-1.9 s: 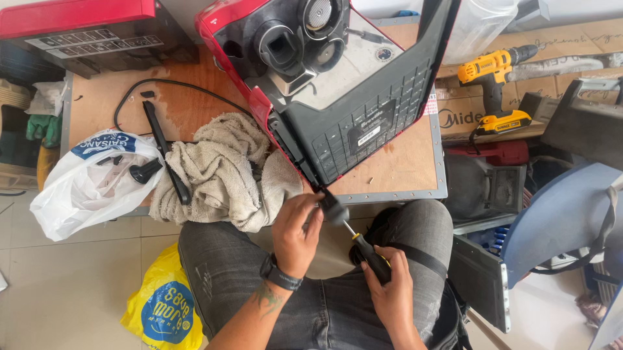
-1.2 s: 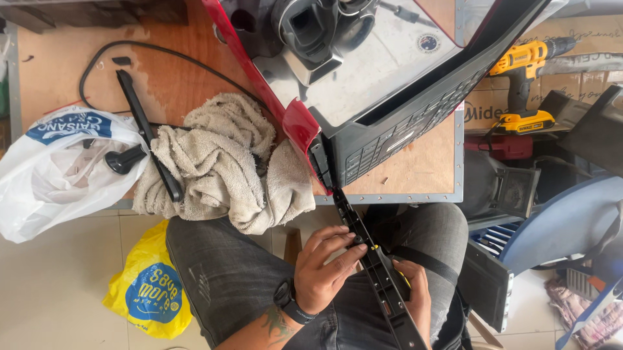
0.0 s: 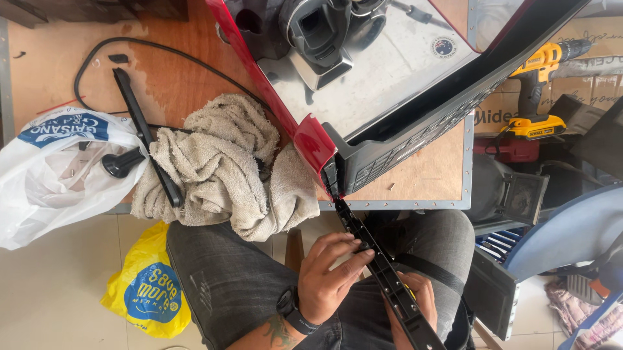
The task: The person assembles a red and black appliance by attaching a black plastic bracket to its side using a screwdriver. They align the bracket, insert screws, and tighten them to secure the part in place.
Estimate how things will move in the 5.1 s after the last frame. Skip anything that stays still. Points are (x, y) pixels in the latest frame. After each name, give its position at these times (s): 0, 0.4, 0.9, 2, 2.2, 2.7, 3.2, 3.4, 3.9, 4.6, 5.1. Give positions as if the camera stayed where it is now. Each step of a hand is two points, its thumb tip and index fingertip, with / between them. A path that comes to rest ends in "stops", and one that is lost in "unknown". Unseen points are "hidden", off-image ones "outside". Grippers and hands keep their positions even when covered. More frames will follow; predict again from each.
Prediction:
long black plastic bracket: (386, 275) (385, 271) (390, 282) outside outside outside (415, 338) (416, 341) (381, 325) (243, 226) (278, 248)
black and yellow screwdriver: (409, 291) (407, 289) (409, 293) (422, 329) (424, 332) (416, 314) (412, 307) (413, 309) (386, 286) (391, 285) (442, 291)
left hand: (364, 266)/(370, 250) (367, 267)/(375, 254) (372, 275)/(379, 259) outside outside (392, 328)/(409, 329) (388, 315)/(405, 315) (388, 318)/(405, 318) (364, 305)/(369, 300) (266, 240)/(259, 230) (284, 263)/(281, 249)
right hand: (385, 289)/(396, 277) (384, 288)/(399, 274) (390, 299)/(404, 278) (404, 334)/(415, 306) (410, 341)/(416, 306) (397, 336)/(411, 300) (396, 315)/(403, 290) (396, 317)/(406, 294) (392, 317)/(412, 302) (406, 323)/(416, 305) (409, 319)/(410, 298)

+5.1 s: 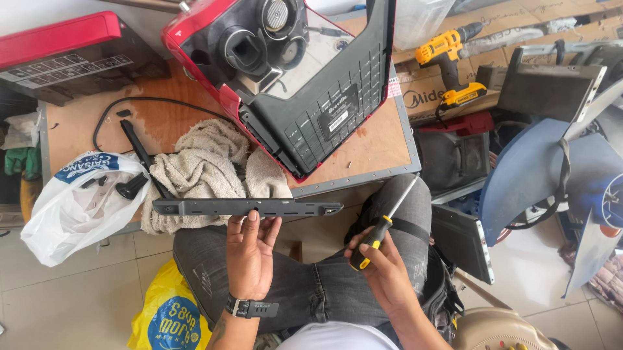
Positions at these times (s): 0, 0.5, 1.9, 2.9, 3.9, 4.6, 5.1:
long black plastic bracket: (247, 207) (271, 214) (306, 237) (320, 255) (270, 255) (271, 253) (224, 164)
black and yellow screwdriver: (386, 221) (382, 219) (451, 277) (365, 165) (274, 202) (265, 211) (313, 201)
left hand: (253, 216)/(251, 210) (279, 225)/(277, 218) (300, 238)/(301, 222) (332, 205)/(334, 190) (249, 216)/(248, 208) (252, 213)/(253, 202) (161, 137)/(165, 131)
right hand: (364, 248)/(364, 234) (360, 233)/(353, 227) (378, 291)/(403, 269) (347, 188)/(340, 185) (255, 218)/(255, 206) (266, 219)/(260, 204) (302, 218)/(304, 215)

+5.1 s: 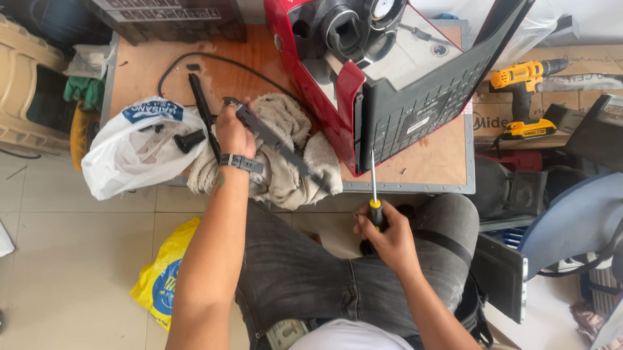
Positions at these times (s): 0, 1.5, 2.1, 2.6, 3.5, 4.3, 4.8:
long black plastic bracket: (277, 145) (290, 129) (290, 129) (290, 129) (290, 129) (289, 130) (273, 144)
black and yellow screwdriver: (375, 204) (381, 204) (418, 208) (407, 206) (391, 200) (407, 201) (396, 194)
small gray rubber foot: hidden (301, 156) (379, 208) (387, 201) (371, 209) (383, 207) (369, 206)
left hand: (231, 103)/(236, 99) (290, 149)/(304, 150) (373, 206)/(383, 191) (375, 207)/(383, 197) (366, 216)/(369, 208) (313, 144)/(308, 157) (304, 167)/(296, 159)
right hand: (360, 218)/(362, 215) (357, 211)/(364, 206) (395, 215)/(399, 211) (397, 215)/(405, 203) (372, 217)/(375, 209) (385, 214)/(386, 204) (373, 212)/(376, 207)

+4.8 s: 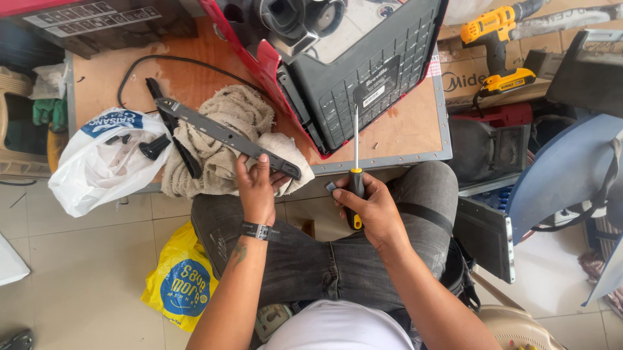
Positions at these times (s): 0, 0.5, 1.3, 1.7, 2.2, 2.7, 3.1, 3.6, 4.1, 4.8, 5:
long black plastic bracket: (228, 137) (227, 143) (213, 163) (211, 164) (225, 153) (228, 153) (231, 153) (225, 155) (233, 143) (262, 136) (249, 136)
black and yellow screwdriver: (356, 171) (321, 178) (327, 184) (322, 190) (340, 178) (339, 178) (338, 180) (324, 190) (339, 185) (359, 190) (368, 211)
small gray rubber foot: (331, 187) (312, 185) (315, 191) (308, 193) (320, 188) (317, 188) (316, 189) (309, 190) hidden hidden hidden
left hand: (264, 156)/(257, 150) (280, 179)/(271, 165) (277, 186)/(269, 173) (279, 187)/(268, 174) (284, 183)/(272, 169) (285, 181)/(273, 169) (286, 181)/(273, 168) (289, 186)/(273, 170) (310, 194)/(290, 167) (328, 191)/(314, 179) (322, 179)/(306, 165)
right hand: (335, 192)/(338, 186) (313, 198)/(318, 187) (311, 202)/(317, 192) (313, 202)/(320, 187) (324, 196)/(327, 187) (322, 197)/(327, 189) (320, 196)/(325, 187) (317, 202)/(324, 189) (319, 200)/(321, 191) (345, 204)/(348, 193) (364, 230)/(373, 205)

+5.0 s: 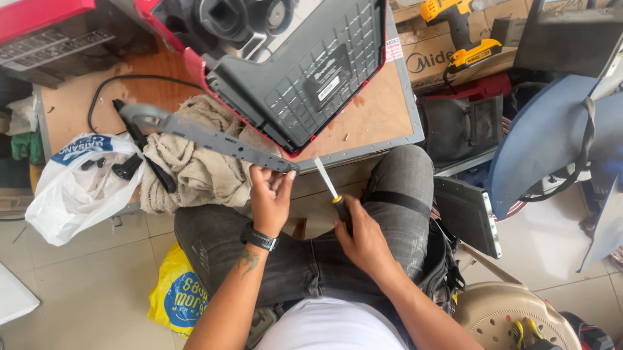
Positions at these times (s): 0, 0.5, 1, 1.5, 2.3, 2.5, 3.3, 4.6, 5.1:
long black plastic bracket: (209, 138) (235, 121) (230, 128) (230, 129) (251, 123) (321, 91) outside outside outside
black and yellow screwdriver: (338, 200) (342, 203) (336, 202) (333, 203) (352, 194) (404, 169) (412, 59) (407, 51) (408, 51)
left hand: (291, 173)/(274, 161) (297, 163)/(283, 154) (293, 169)/(279, 158) (293, 172)/(278, 158) (311, 167)/(296, 155) (354, 140)/(341, 125) (409, 70)/(397, 50) (401, 70)/(391, 60) (400, 68)/(389, 63)
right hand: (336, 219)/(342, 194) (345, 222)/(350, 200) (340, 222)/(344, 201) (338, 223)/(343, 202) (352, 214)/(361, 192) (399, 192)/(412, 172) (403, 86)/(419, 65) (401, 75)/(413, 59) (401, 74)/(411, 59)

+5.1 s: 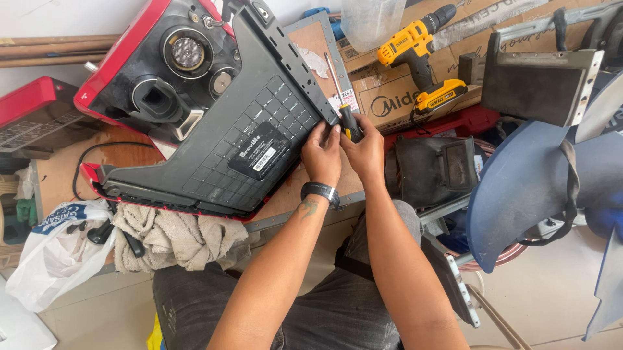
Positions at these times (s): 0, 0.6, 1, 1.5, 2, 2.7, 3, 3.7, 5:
long black plastic bracket: (296, 63) (291, 67) (295, 70) (301, 70) (312, 61) (337, 62) (381, 73) (368, 67) (289, 81)
black and yellow screwdriver: (345, 108) (347, 119) (365, 173) (357, 171) (347, 162) (348, 159) (356, 161) (360, 160) (354, 154)
left hand: (337, 126)/(330, 119) (331, 127)/(330, 122) (327, 130)/(327, 122) (328, 130)/(328, 123) (322, 134)/(325, 127) (327, 132)/(330, 125) (331, 133)/(328, 132) (330, 134)/(327, 128) (318, 133)/(320, 121)
right hand: (340, 132)/(350, 114) (340, 142)/(358, 123) (368, 191)/(374, 169) (361, 190)/(365, 166) (352, 180)/(352, 158) (353, 177)/(353, 155) (361, 179)/(362, 157) (365, 177)/(365, 156) (366, 177)/(380, 157)

